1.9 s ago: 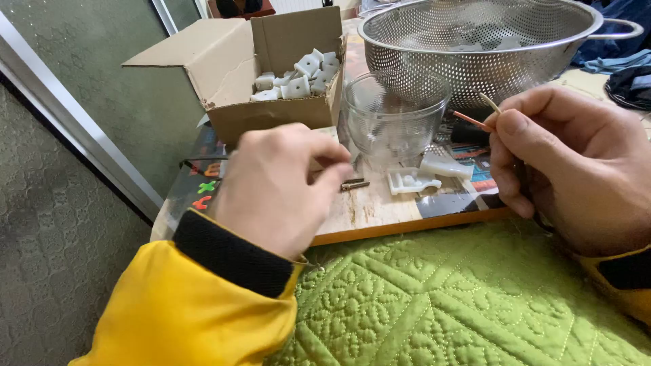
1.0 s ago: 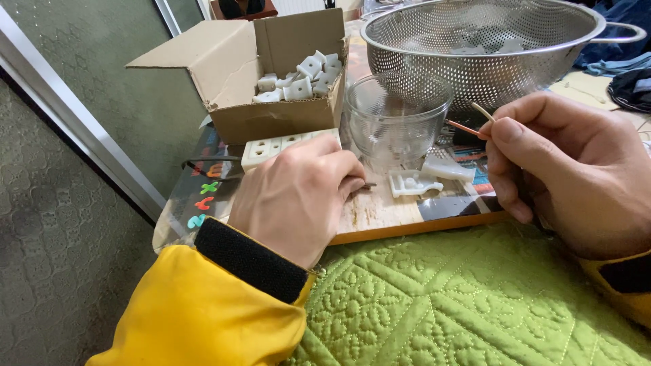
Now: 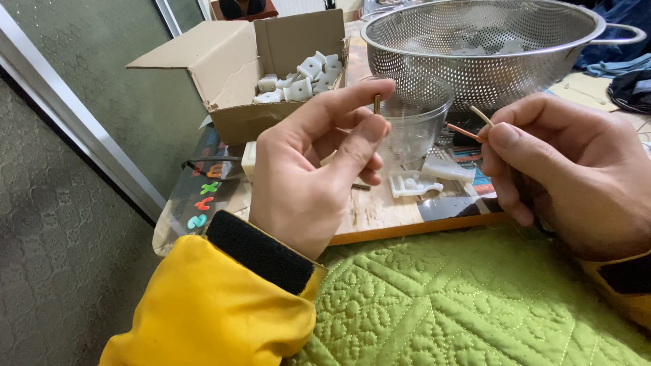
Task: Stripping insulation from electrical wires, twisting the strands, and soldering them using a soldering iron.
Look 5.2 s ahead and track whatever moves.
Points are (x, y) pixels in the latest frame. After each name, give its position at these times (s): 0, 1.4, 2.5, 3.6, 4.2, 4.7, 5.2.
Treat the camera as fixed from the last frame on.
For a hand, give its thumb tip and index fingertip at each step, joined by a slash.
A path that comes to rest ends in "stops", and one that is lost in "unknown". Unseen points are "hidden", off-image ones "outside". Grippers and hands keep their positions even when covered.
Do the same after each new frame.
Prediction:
dark two-core electrical cable: (524, 193) (436, 153) (426, 167) (423, 204) stops
metal plug pin: (376, 104) (399, 128) (382, 135) (327, 98) stops
white plastic plug housing half: (448, 170) (448, 170) (448, 170) (448, 170) (448, 170) (462, 154) (445, 163)
left hand: (382, 126)/(388, 87) (386, 125)/(389, 111) (400, 134)/(391, 137) (335, 106)/(330, 81) (324, 107)/(324, 90) stops
right hand: (492, 127)/(486, 142) (446, 141)/(449, 160) (435, 171)/(432, 187) (496, 28)/(482, 39) (484, 161)/(477, 148) (480, 144)/(472, 136) (501, 121)/(482, 123)

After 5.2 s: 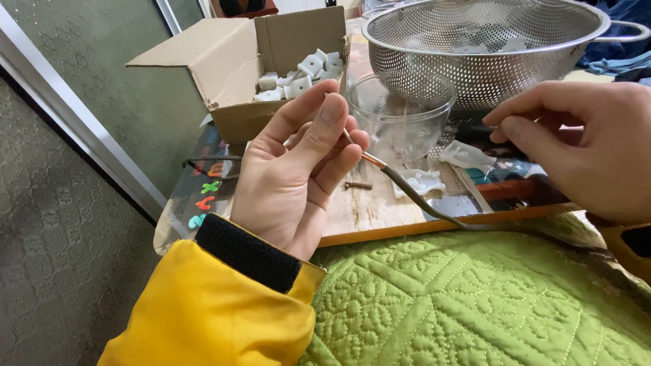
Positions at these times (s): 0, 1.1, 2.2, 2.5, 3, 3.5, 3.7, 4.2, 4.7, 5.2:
clear glass cup: (401, 118) (386, 113) (377, 111) stops
tiny terminal screw: hidden hidden hidden hidden (433, 148) (433, 114) (409, 123) hidden hidden hidden
left hand: (333, 109)/(334, 87) (337, 109)/(339, 88) (336, 113)/(342, 91) (335, 113)/(342, 92) (337, 115)/(342, 90) (338, 116)/(345, 91) (337, 114)/(340, 90) (337, 105)/(332, 79) (336, 110)/(324, 67) (340, 110)/(330, 111)
right hand: (508, 119)/(488, 121) (426, 112)/(416, 97) (436, 135)/(436, 133) (444, 135)/(435, 143) (444, 141)/(450, 142) (445, 112)/(453, 112) (414, 116)/(419, 115) (388, 170)/(387, 170) (389, 165)/(391, 163) (390, 166)/(387, 165)

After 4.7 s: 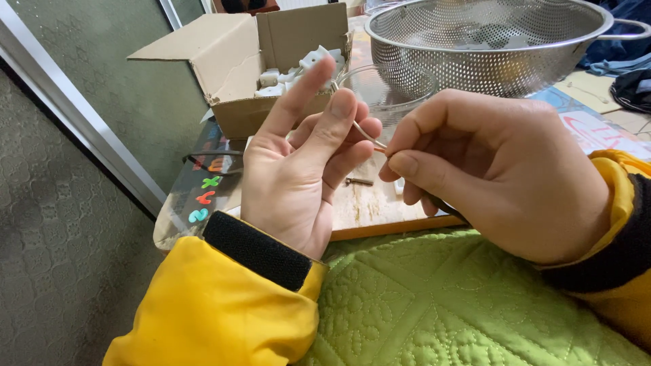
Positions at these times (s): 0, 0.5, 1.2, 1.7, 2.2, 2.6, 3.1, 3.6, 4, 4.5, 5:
dark two-core electrical cable: (441, 205) (441, 206) (443, 202) (444, 202) (442, 207) (448, 210) (454, 213) stops
metal plug pin: (337, 89) (338, 94) (338, 89) (341, 89) (357, 96) (381, 107) (391, 114) stops
tiny terminal screw: hidden hidden hidden hidden (399, 109) (395, 124) (400, 126) (401, 130) stops
left hand: (344, 106)/(331, 63) (349, 105)/(338, 106) (342, 110)/(322, 56) (345, 110)/(356, 86) (360, 119)/(366, 87) (384, 133)/(388, 102) (390, 137)/(400, 108) (389, 135)/(387, 87) (393, 137)/(396, 94) stops
right hand: (396, 161)/(398, 160) (397, 162)/(394, 161) (404, 153)/(401, 154) (406, 153)/(402, 152) (403, 114)/(408, 106) (402, 131)/(405, 119) (403, 126)/(415, 128) (413, 126)/(412, 127) (413, 132)/(414, 129) (413, 135)/(417, 128) (409, 138)/(415, 130)

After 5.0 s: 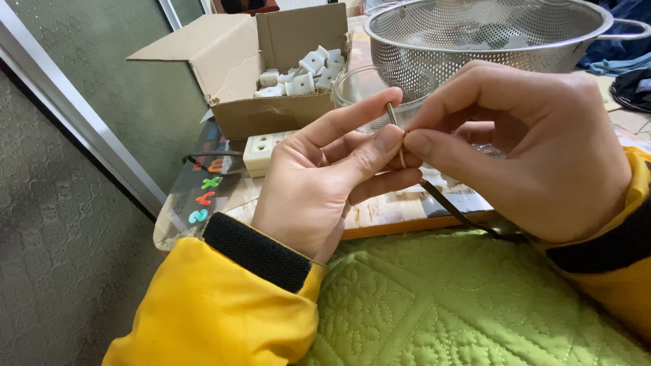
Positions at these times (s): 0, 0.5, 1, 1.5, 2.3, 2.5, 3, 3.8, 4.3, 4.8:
right hand: (410, 139)/(415, 131) (412, 135)/(413, 130) (409, 126)/(418, 134) (412, 127)/(414, 121) (412, 129)/(415, 125) (414, 124)/(417, 128) (421, 124)/(414, 133) (415, 128)/(421, 135) (485, 86)/(488, 93) (520, 134)/(527, 128)

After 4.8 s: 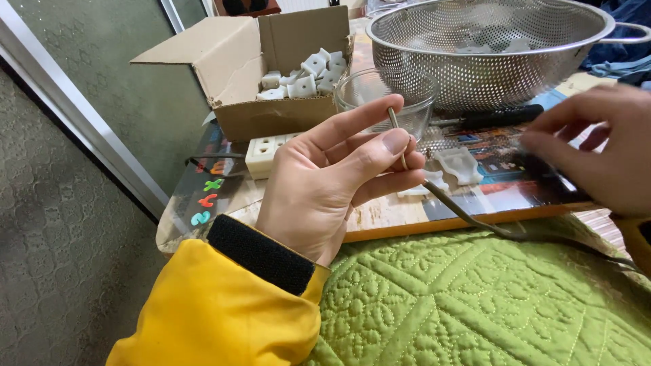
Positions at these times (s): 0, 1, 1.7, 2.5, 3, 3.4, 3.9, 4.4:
black-handled screwdriver: (484, 119) (488, 128) (520, 132) (504, 118) (507, 122) (514, 119) (513, 121) (507, 126)
left hand: (400, 143)/(402, 105) (400, 140)/(404, 102) (397, 141)/(401, 101) (395, 138)/(396, 98) (395, 136)/(394, 95) (394, 132)/(393, 92) (396, 134)/(395, 97) (397, 135)/(396, 100)
right hand: (523, 135)/(530, 129) (479, 144)/(481, 118) (527, 138)/(531, 124) (530, 95)/(523, 100) (532, 100)/(528, 103) (541, 95)/(543, 99) (540, 99)/(542, 97) (532, 101)/(522, 106)

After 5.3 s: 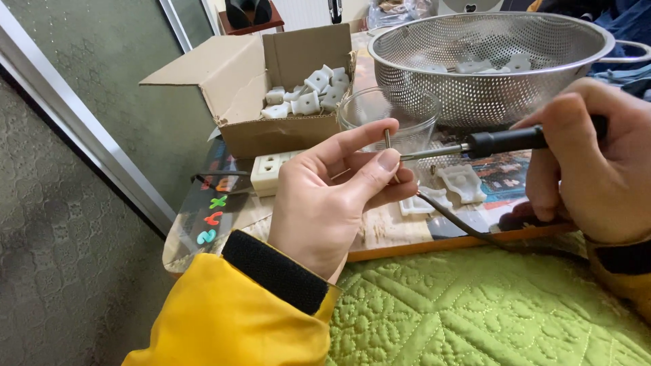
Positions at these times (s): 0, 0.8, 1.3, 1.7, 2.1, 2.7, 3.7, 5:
metal plug pin: (388, 140) (385, 141) (374, 137) (377, 140) (379, 141) (382, 142) (382, 143) (380, 138)
left hand: (397, 156)/(395, 126) (393, 158)/(392, 123) (383, 157)/(378, 120) (386, 158)/(381, 122) (387, 159)/(386, 124) (391, 158)/(388, 126) (390, 160)/(389, 128) (392, 159)/(386, 118)
right hand: (557, 90)/(523, 131) (551, 94)/(532, 149) (543, 107)/(509, 137) (546, 94)/(517, 137) (521, 132)/(515, 135) (530, 110)/(538, 180) (516, 140)/(509, 142) (532, 128)/(520, 123)

